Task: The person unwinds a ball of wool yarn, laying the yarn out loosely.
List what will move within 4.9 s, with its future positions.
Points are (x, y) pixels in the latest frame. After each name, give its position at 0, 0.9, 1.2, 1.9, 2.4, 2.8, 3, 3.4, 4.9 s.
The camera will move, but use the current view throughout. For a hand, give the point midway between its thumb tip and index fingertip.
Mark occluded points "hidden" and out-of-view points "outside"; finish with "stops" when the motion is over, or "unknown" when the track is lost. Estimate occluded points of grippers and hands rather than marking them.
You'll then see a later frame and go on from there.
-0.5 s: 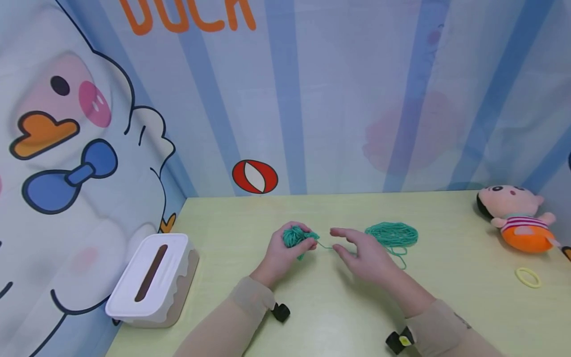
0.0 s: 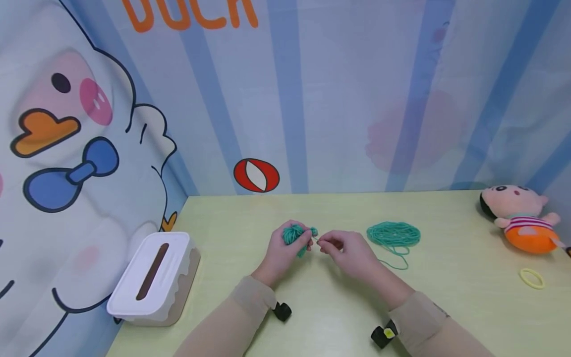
loose green yarn strand: (396, 255) (400, 254) (402, 254) (404, 252) (403, 253) (361, 253) (361, 253) (366, 251) (397, 258)
right hand: (316, 239) (326, 236) (329, 232) (338, 225) (340, 226) (346, 225) (348, 224) (359, 223) (404, 246)

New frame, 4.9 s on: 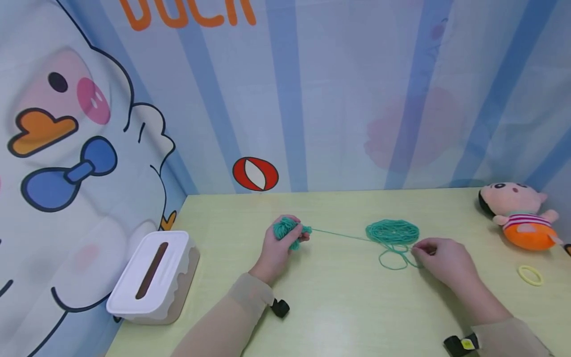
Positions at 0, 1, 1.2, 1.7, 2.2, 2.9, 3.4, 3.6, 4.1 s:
green yarn ball: (286, 230) (294, 235) (297, 236) (301, 241) (296, 236) (291, 233) (286, 230) stops
loose green yarn strand: (396, 256) (401, 255) (402, 255) (403, 255) (408, 254) (382, 255) (396, 256) (398, 256) (401, 257)
left hand: (300, 221) (310, 229) (312, 230) (316, 235) (309, 227) (300, 222) (292, 218) stops
right hand: (403, 244) (320, 233) (320, 233) (324, 231) (339, 227) (378, 220) (406, 224) (413, 228) (409, 239)

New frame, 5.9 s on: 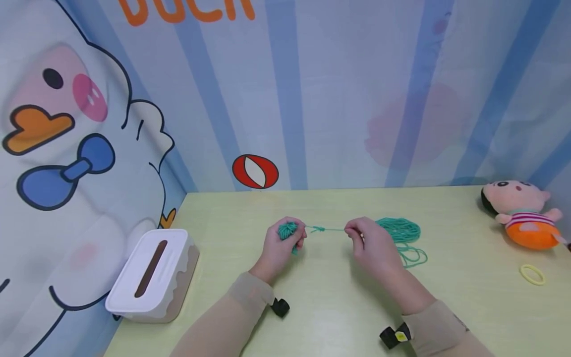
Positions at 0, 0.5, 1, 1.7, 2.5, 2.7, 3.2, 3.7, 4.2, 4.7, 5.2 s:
green yarn ball: (287, 231) (278, 226) (278, 227) (281, 226) (303, 242) (300, 238) (296, 235) (292, 233) stops
loose green yarn strand: (410, 255) (370, 243) (383, 253) (379, 251) (382, 253) (385, 255) (398, 256) (401, 256) (407, 256) (414, 255) (389, 257)
left hand: (303, 223) (290, 216) (286, 213) (295, 218) (320, 239) (315, 236) (311, 229) (308, 225) (309, 226) (309, 222) (306, 222)
right hand: (342, 227) (362, 220) (374, 222) (364, 224) (370, 219) (376, 221) (392, 232) (408, 242) (321, 234) (336, 232) (371, 222)

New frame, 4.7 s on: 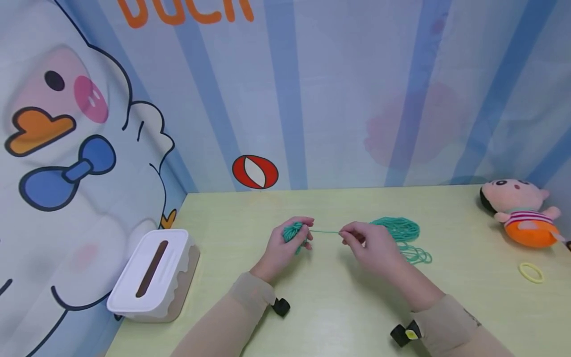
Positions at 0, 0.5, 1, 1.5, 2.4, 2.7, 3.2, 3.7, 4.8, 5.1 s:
loose green yarn strand: (414, 254) (389, 256) (403, 256) (402, 255) (404, 256) (404, 256) (419, 255) (390, 254) (400, 255) (390, 258)
left hand: (309, 221) (306, 222) (295, 216) (294, 214) (300, 213) (306, 218) stops
right hand: (336, 232) (371, 221) (403, 224) (413, 243) (307, 239) (315, 240) (350, 226) (386, 217) (410, 241) (379, 231)

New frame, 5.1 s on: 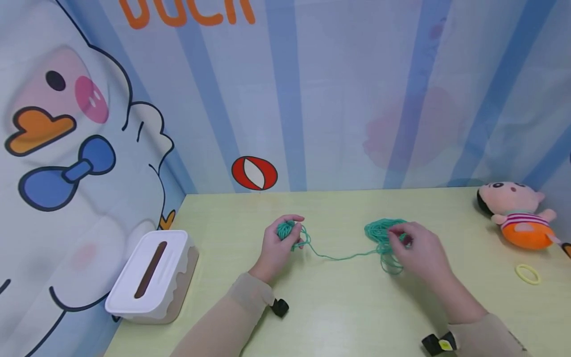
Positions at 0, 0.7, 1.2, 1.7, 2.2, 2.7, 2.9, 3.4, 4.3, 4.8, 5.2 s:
loose green yarn strand: (388, 259) (404, 257) (418, 255) (392, 256) (398, 257) (398, 257) (398, 257) (395, 257) (401, 257) (406, 257) (413, 256)
right hand: (378, 232) (314, 241) (347, 226) (388, 222) (403, 230) (409, 233) (409, 237) (402, 245) (311, 242) (323, 234) (335, 228)

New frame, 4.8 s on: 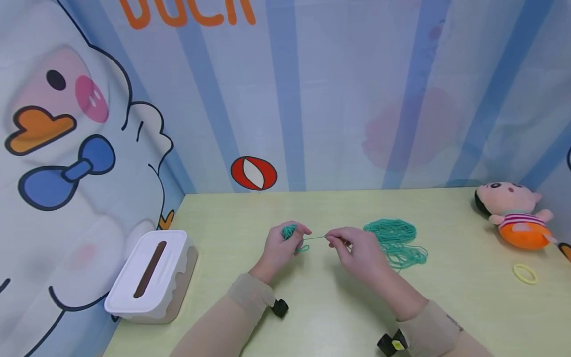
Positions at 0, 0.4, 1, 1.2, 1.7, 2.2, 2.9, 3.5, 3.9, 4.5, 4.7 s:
loose green yarn strand: (405, 257) (413, 256) (376, 257) (381, 257) (391, 257) (397, 257) (396, 257) (396, 257) (404, 257) (421, 256) (378, 257)
left hand: (307, 225) (307, 228) (303, 226) (303, 227) (302, 226) (302, 224) (300, 221) (302, 221) (302, 220) (298, 212) (300, 219)
right hand: (323, 234) (334, 228) (355, 227) (363, 226) (382, 224) (403, 230) (392, 233) (307, 243) (322, 239) (353, 231) (362, 229)

